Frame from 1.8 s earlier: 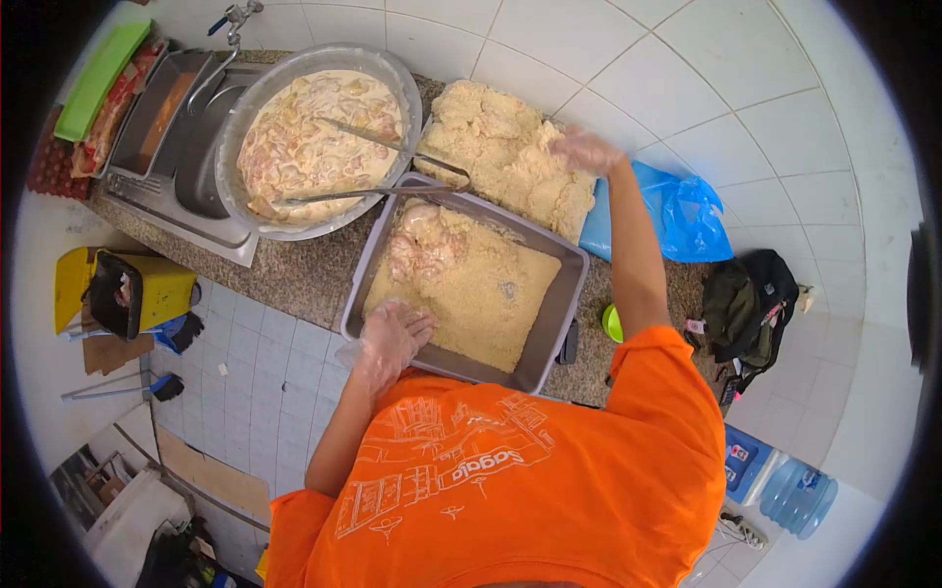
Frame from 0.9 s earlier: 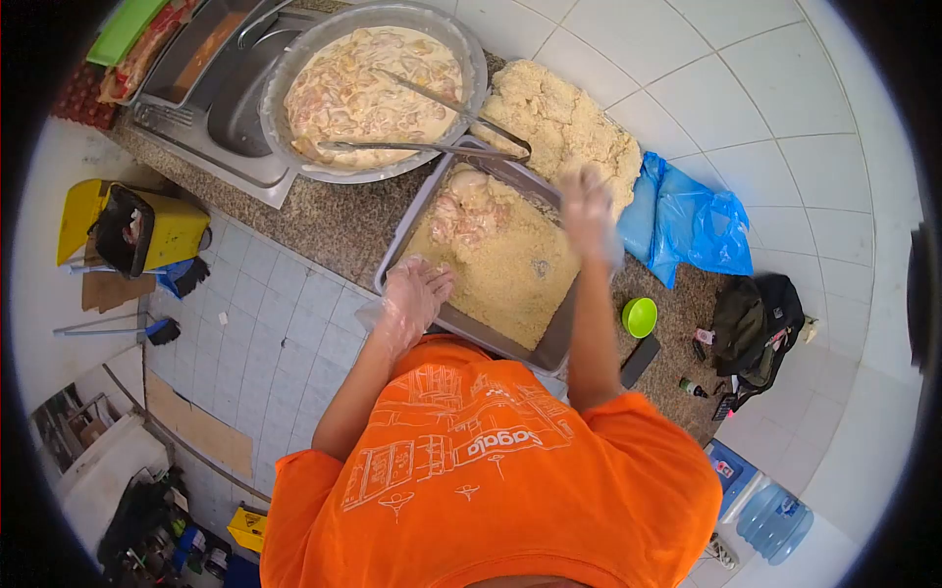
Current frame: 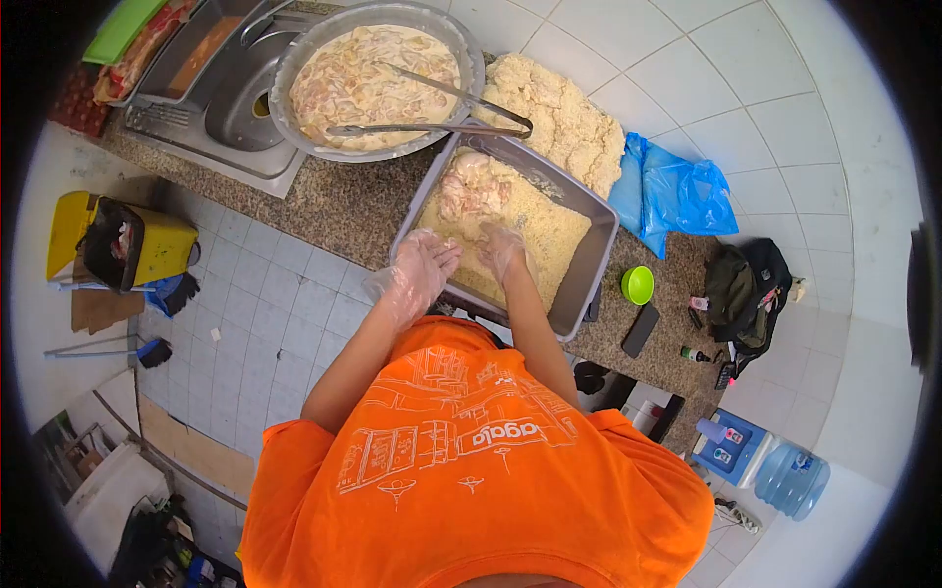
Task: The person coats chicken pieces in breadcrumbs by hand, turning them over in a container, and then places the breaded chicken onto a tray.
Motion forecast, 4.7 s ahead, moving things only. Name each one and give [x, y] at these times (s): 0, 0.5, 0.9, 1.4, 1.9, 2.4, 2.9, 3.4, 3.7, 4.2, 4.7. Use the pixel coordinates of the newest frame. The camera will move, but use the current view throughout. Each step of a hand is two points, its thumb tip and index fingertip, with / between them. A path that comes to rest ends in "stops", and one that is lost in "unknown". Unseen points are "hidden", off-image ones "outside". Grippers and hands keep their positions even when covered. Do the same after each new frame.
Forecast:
chicken piece: [483, 206] [494, 219] [524, 248] [524, 257] [512, 249] [515, 250] [516, 250] [516, 250] [506, 256] [514, 246] [520, 249]
left hand: [426, 227]/[441, 235] [421, 227]/[440, 234] [456, 216]/[458, 224] [530, 232]/[543, 241] [473, 219]/[480, 229] [449, 223]/[457, 235] [445, 224]/[455, 236] [483, 227]/[494, 239] [482, 233]/[499, 238] [451, 220]/[457, 230] [452, 222]/[451, 237]
right hand: [479, 219]/[478, 224] [507, 225]/[514, 228] [555, 243]/[562, 237] [537, 260]/[532, 270] [537, 234]/[537, 237] [528, 239]/[536, 239] [547, 200]/[546, 200] [544, 258]/[547, 265] [496, 264]/[496, 267] [521, 236]/[517, 236] [520, 259]/[536, 244]

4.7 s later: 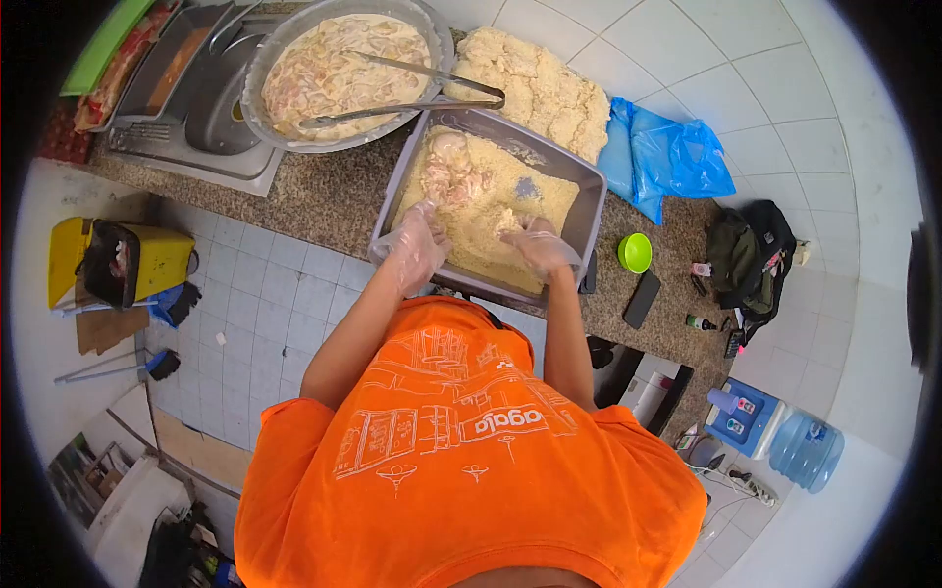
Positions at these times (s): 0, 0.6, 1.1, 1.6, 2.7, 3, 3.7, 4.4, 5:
chicken piece: [503, 222] [585, 108] [558, 95] [583, 97] stops
large chicken fillet: hidden [453, 189] [453, 189] [453, 189] [490, 206] [491, 211] [489, 215] [487, 209] [502, 208]
left hand: [430, 201]/[433, 217] [418, 202]/[431, 214] [410, 206]/[427, 214] [414, 202]/[428, 209] [417, 201]/[429, 209] [474, 202]/[484, 219] [446, 195]/[456, 207] [423, 200]/[435, 211] [471, 199]/[471, 209]
right hand: [504, 232]/[521, 216] [589, 112]/[590, 107] [558, 91]/[561, 87] [526, 152]/[538, 157] [514, 207]/[518, 198] [510, 240]/[518, 235] [502, 194]/[504, 192] [495, 199]/[503, 196] [525, 224]/[528, 229]

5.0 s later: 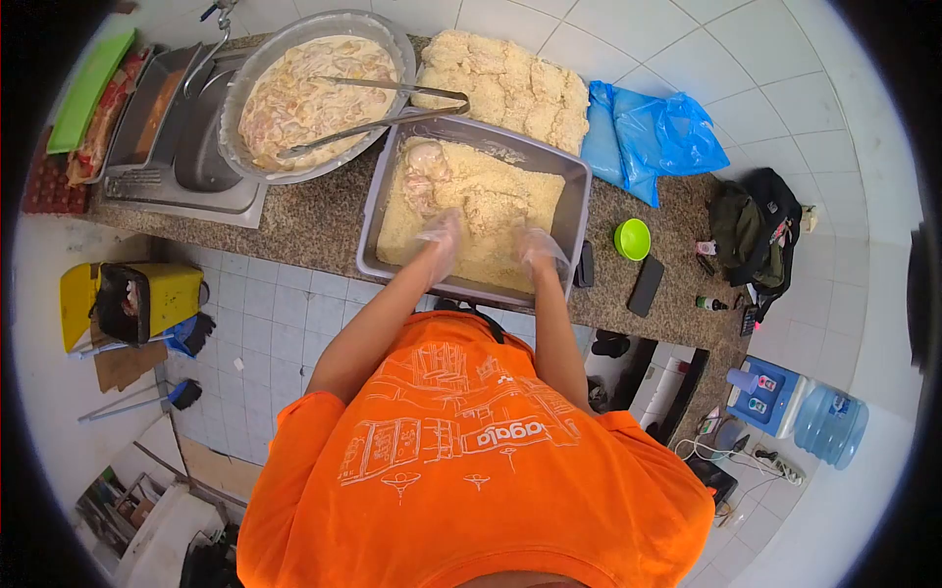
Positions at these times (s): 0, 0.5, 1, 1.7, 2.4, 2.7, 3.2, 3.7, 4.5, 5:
large chicken fillet: [490, 210] [500, 228] [496, 222] [490, 210] [495, 211] [509, 205] [511, 182] [495, 204] [487, 209] [494, 203]
left hand: [453, 206]/[456, 215] [477, 206]/[488, 215] [477, 185]/[494, 195] [407, 216]/[427, 223] [414, 214]/[430, 224] [407, 217]/[428, 223] [399, 221]/[422, 222] [470, 214]/[488, 223] [422, 220]/[435, 226] [414, 223]/[433, 227]
right hand: [513, 224]/[518, 228] [536, 211]/[524, 227] [531, 208]/[525, 224] [526, 198]/[529, 201] [507, 208]/[514, 199] [521, 195]/[529, 177] [536, 168]/[519, 148] [510, 227]/[512, 226] [487, 200]/[486, 199] [510, 198]/[518, 187]

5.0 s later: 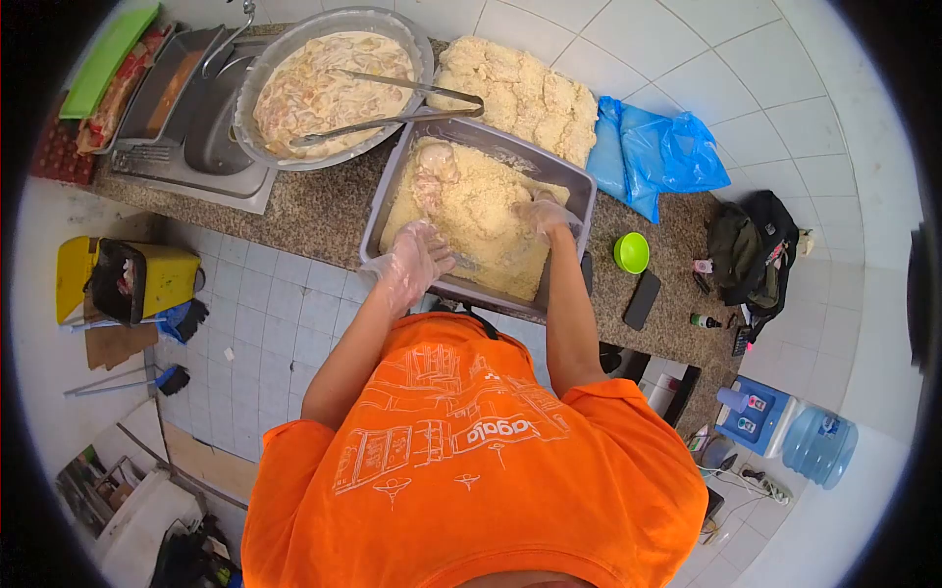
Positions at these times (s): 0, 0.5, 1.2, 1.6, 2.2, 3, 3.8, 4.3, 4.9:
large chicken fillet: [499, 209] [515, 211] [562, 82] [576, 67] [582, 97] [569, 98] stops
small chicken strip: [427, 197] [427, 197] [427, 197] [427, 197] [427, 197] [427, 197] [446, 225] [441, 229] [466, 220]
left hand: [422, 219]/[439, 226] [420, 219]/[438, 227] [407, 221]/[428, 223] [409, 219]/[430, 222] [412, 219]/[432, 223] [397, 218]/[415, 223] [433, 200]/[450, 204] [430, 206]/[444, 208] [454, 201]/[465, 203]
right hand: [515, 204]/[523, 195] [530, 206]/[531, 190] [577, 65]/[574, 64] [597, 45]/[593, 46] [592, 79]/[592, 77] [527, 137]/[527, 132] [518, 185]/[522, 181] [521, 221]/[515, 215] [492, 217]/[488, 202]

